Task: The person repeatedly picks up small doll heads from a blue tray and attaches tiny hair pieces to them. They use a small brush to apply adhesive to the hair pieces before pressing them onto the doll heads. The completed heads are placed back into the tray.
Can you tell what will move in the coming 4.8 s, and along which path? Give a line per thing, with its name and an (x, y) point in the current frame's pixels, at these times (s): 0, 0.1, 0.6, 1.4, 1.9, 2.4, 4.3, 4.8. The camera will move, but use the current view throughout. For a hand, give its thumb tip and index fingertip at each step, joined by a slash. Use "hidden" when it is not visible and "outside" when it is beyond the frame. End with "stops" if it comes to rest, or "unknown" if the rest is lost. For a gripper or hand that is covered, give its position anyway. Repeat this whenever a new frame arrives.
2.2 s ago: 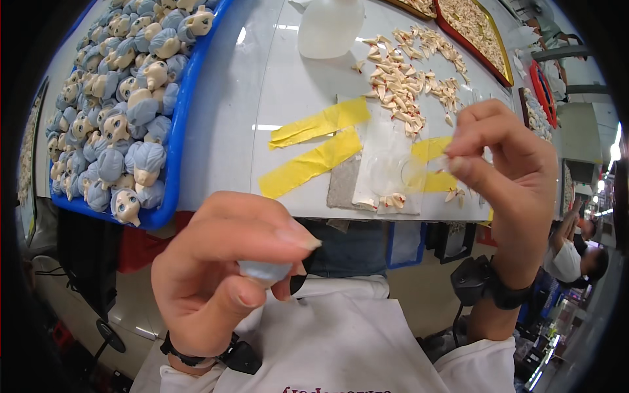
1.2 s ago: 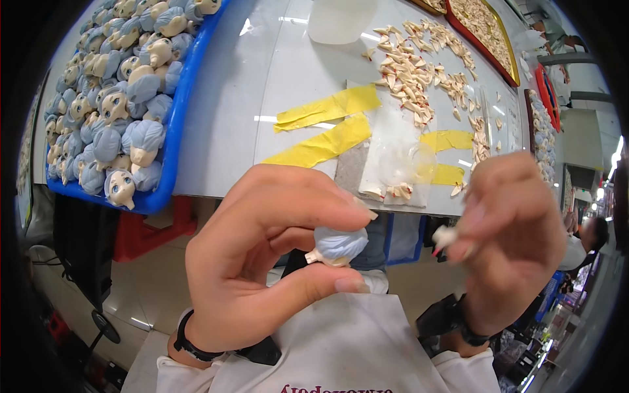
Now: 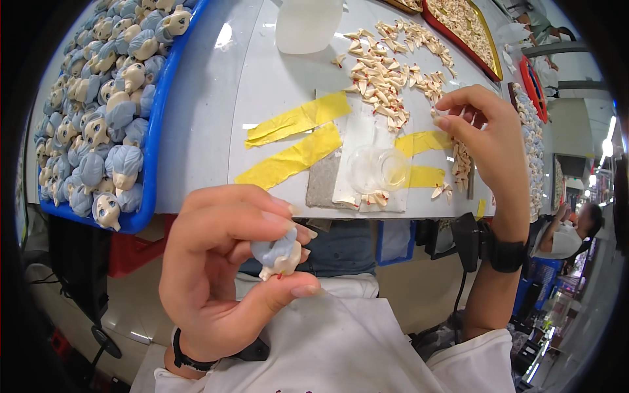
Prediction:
blue-haired doll head: (276, 253) (285, 255) (274, 249) (300, 246) (304, 262) (329, 251) hidden hidden
tiny pointed doll ear: (281, 266) (287, 268) (263, 263) (270, 261) (273, 259) (300, 254) hidden hidden
tiny pointed doll ear: (435, 114) (434, 117) (478, 152) (471, 169) (407, 167) (417, 217) hidden hidden
left hand: (328, 303)/(274, 221) (328, 307)/(279, 223) (325, 300)/(269, 209) (322, 306)/(292, 246) (331, 306)/(296, 234) (366, 297)/(313, 202) (84, 212)/(60, 149) (83, 145)/(81, 94)
right hand: (447, 121)/(448, 112) (443, 122)/(444, 114) (487, 154)/(490, 146) (474, 177)/(491, 156) (428, 177)/(435, 168) (405, 228)/(427, 216) (520, 180)/(523, 170) (498, 172)/(502, 169)

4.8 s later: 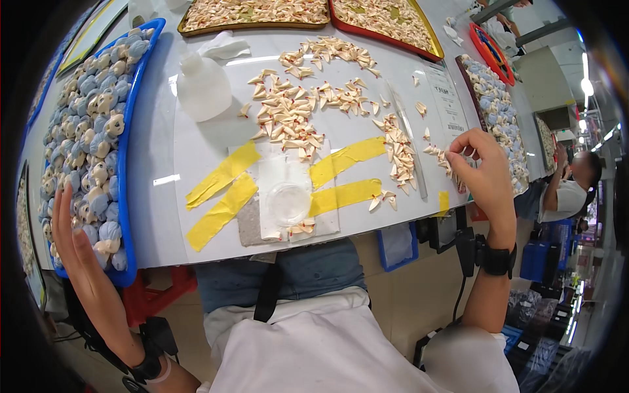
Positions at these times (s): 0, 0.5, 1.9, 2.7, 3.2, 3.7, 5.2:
blue-haired doll head: hidden hidden (89, 261) (186, 283) (185, 279) (180, 283) (267, 311)
tiny pointed doll ear: hidden hidden (464, 159) (397, 166) (368, 173) (314, 200) (277, 316)
left hand: (80, 229)/(68, 188) (66, 200)/(66, 169) (75, 273)/(76, 233) (188, 308)/(173, 257) (183, 296)/(177, 250) (173, 308)/(173, 252) (295, 321)/(253, 286)
right hand: (458, 157)/(463, 152) (459, 145)/(462, 137) (473, 160)/(475, 148) (403, 170)/(410, 152) (374, 175)/(381, 158) (337, 191)/(333, 180) (296, 285)/(279, 303)

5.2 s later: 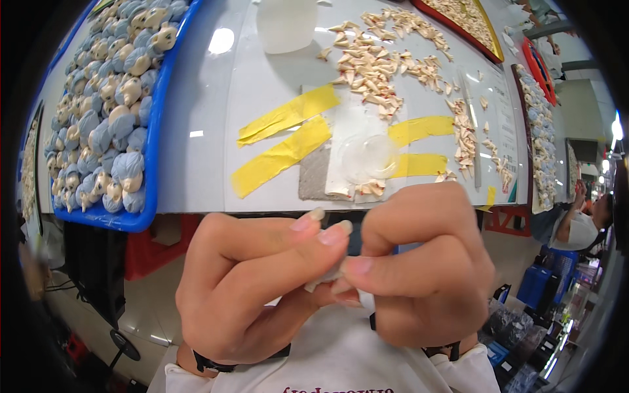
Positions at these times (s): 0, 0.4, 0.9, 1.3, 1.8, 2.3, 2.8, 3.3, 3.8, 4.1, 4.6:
blue-haired doll head: (326, 278) (254, 232) (285, 233) (269, 232) (255, 229) (261, 243) (282, 258) (291, 249) (311, 262) (314, 262) (489, 189)
tiny pointed doll ear: (341, 285) (263, 248) (294, 250) (277, 246) (256, 248) (251, 258) (258, 256) (266, 253) hidden hidden hidden
tiny pointed doll ear: hidden hidden hidden hidden (487, 141) (447, 151) (377, 151) (397, 167) (330, 257) (332, 258) hidden
left hand: (351, 293)/(321, 244) (297, 271)/(246, 205) (317, 268)/(277, 208) (303, 264)/(263, 206) (287, 261)/(247, 201) (314, 301)/(257, 207) (311, 309)/(272, 243) (326, 311)/(283, 206) (330, 324)/(295, 227) (338, 317)/(302, 227) (346, 284)/(303, 228)
right hand: (361, 251)/(361, 267) (497, 149)/(498, 135) (477, 128)/(478, 122) (482, 130)/(483, 124) (499, 135)/(500, 124) (452, 163)/(461, 144) (413, 158)/(411, 150) (404, 179)/(417, 166) (355, 248)/(358, 253) (358, 256)/(363, 252) (489, 198)/(494, 155)

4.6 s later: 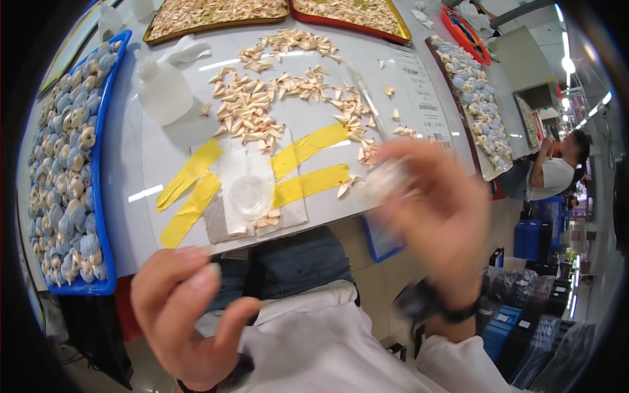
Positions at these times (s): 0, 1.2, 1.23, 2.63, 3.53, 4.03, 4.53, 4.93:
blue-haired doll head: hidden hidden hidden (105, 296) (151, 292) (177, 290) (212, 300) (226, 313)
tiny pointed doll ear: hidden hidden hidden (366, 117) (266, 201) (264, 252) (250, 313) (236, 328)
left hand: (249, 315)/(183, 281) (64, 230)/(51, 196) (63, 227)/(51, 193) (101, 329)/(95, 269) (173, 324)/(149, 274) (196, 328)/(174, 265) (234, 333)/(204, 279) (250, 341)/(207, 289)
right hand: (390, 193)/(384, 144) (436, 137)/(439, 130) (437, 137)/(440, 131) (373, 118)/(377, 98) (290, 181)/(271, 172) (263, 263)/(273, 224) (245, 332)/(259, 295) (236, 327)/(244, 310)

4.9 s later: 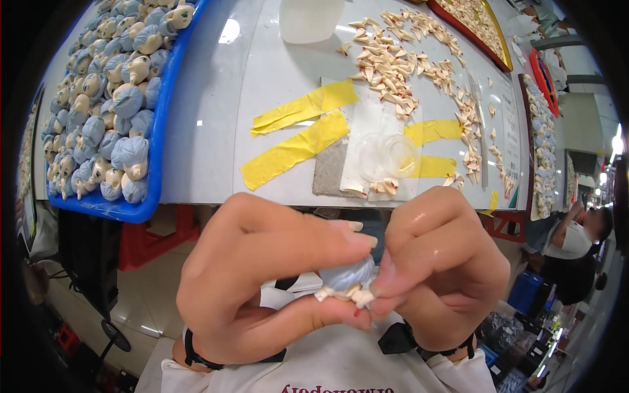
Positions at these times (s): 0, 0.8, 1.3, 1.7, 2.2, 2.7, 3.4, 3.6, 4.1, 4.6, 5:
blue-haired doll head: (346, 277) (284, 226) (235, 206) (234, 210) (246, 215) (244, 219) (269, 233) (275, 236) (270, 240) (308, 232) (326, 248)
tiny pointed doll ear: (363, 298) (295, 242) (234, 223) (228, 227) (229, 234) (227, 237) (241, 237) (248, 241) (262, 237) (278, 232) hidden
tiny pointed doll ear: hidden hidden (422, 99) (495, 95) (495, 161) (489, 160) (491, 160) (472, 153) (397, 165) (403, 164) (346, 244)
left hand: (355, 314)/(337, 244) (307, 262)/(271, 198) (274, 235)/(214, 169) (265, 237)/(213, 175) (284, 252)/(227, 177) (281, 256)/(228, 185) (311, 272)/(257, 193) (311, 288)/(265, 209) (318, 312)/(272, 207) (356, 285)/(299, 177) (361, 316)/(310, 199)
right hand: (355, 297)/(390, 278) (477, 129)/(484, 120) (438, 103)/(444, 99) (505, 100)/(497, 82) (504, 164)/(500, 144) (498, 161)/(493, 149) (488, 165)/(499, 151) (472, 157)/(483, 142) (424, 164)/(426, 157) (422, 170)/(432, 159) (356, 247)/(375, 237)

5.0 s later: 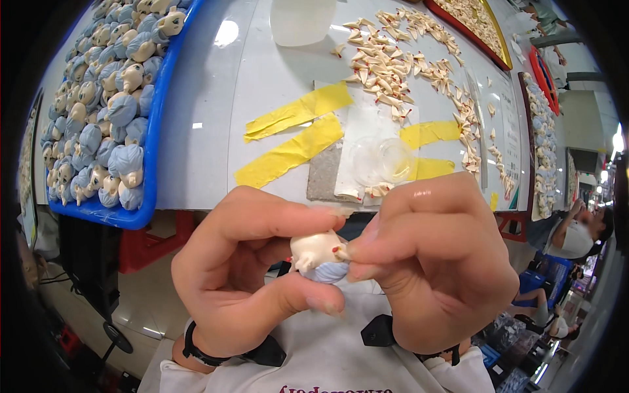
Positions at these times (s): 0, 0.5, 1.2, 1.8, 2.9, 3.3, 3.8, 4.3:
blue-haired doll head: (319, 256) (325, 269) (541, 179) hidden hidden hidden hidden hidden
blue-haired doll head: hidden hidden hidden hidden (103, 220) (262, 254) (303, 255) (346, 278)
tiny pointed doll ear: (341, 252) (356, 270) hidden hidden hidden hidden hidden hidden
tiny pointed doll ear: hidden hidden hidden hidden (526, 158) (443, 163) (407, 153) (365, 286)
left hand: (354, 325)/(305, 206) (354, 309)/(312, 230) (67, 183)/(57, 140) (103, 103)/(92, 73) (110, 298)/(97, 191) (294, 316)/(256, 223) (328, 319)/(299, 226) (359, 310)/(344, 251)
right hand: (351, 254)/(369, 246) (369, 309)/(405, 248) (538, 185)/(541, 174) (501, 121)/(503, 112) (529, 164)/(532, 154) (459, 160)/(465, 143) (435, 163)/(439, 147) (371, 273)/(394, 276)

